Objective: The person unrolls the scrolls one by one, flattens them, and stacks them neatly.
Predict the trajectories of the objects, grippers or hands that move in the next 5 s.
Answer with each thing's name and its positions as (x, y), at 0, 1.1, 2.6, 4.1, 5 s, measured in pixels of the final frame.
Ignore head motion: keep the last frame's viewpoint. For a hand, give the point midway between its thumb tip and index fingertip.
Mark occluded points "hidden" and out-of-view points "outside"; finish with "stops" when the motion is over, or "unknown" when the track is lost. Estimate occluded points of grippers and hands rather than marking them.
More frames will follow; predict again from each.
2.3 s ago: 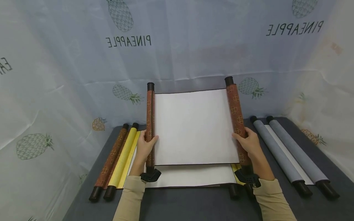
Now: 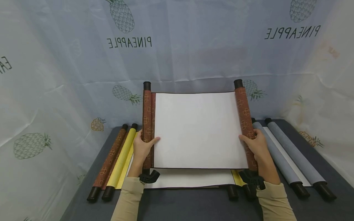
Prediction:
left hand: (149, 134) (147, 134) (137, 132) (134, 134) (134, 134)

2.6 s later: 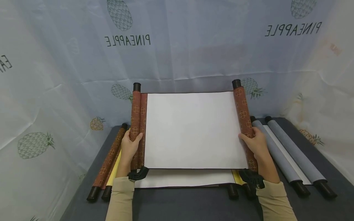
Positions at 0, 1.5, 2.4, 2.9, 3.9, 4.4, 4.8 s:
right hand: (247, 133) (248, 132) (251, 131) (255, 129) (255, 133) (257, 132) (258, 131)

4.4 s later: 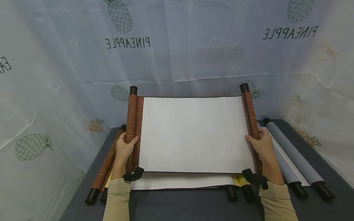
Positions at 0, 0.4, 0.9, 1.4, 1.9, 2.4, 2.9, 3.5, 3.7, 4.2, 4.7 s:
reddish-brown patterned scroll: (194, 134) (194, 134) (192, 134) (193, 136) (193, 136) (193, 142) (195, 150) (190, 154) stops
left hand: (131, 136) (130, 136) (128, 136) (129, 137) (130, 137) (129, 141) (134, 146) (130, 150) (130, 153) (131, 154) (132, 155)
right hand: (255, 134) (257, 132) (257, 131) (256, 133) (259, 130) (257, 133) (257, 142) (249, 146) (249, 148) (248, 150) (248, 152)

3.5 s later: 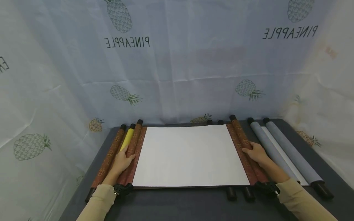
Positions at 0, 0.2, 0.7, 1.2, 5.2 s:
left hand: (129, 150) (129, 153) (130, 154) (131, 155) (216, 159)

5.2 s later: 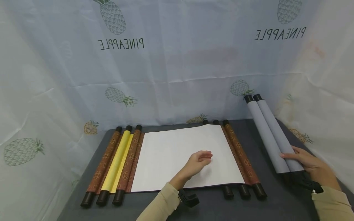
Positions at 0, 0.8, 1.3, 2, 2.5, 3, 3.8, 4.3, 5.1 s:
gray scroll: hidden (233, 118) (210, 113) (195, 113) (196, 115) (192, 121) (193, 125) (191, 125) (194, 123)
left hand: (212, 158) (215, 152) (206, 145) (201, 146) (195, 143) (191, 146) (189, 147) (190, 145) (187, 143)

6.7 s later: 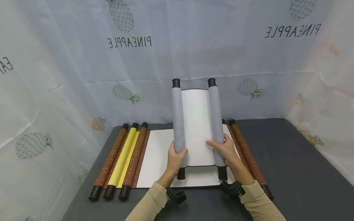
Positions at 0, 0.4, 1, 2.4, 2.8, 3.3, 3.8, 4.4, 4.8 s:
left hand: (184, 146) (185, 145) (182, 143) (175, 142) (175, 143) (177, 142) (173, 139) (169, 143) (166, 140)
right hand: (213, 139) (214, 139) (220, 136) (222, 136) (221, 138) (222, 138) (224, 137) (226, 138) (227, 137)

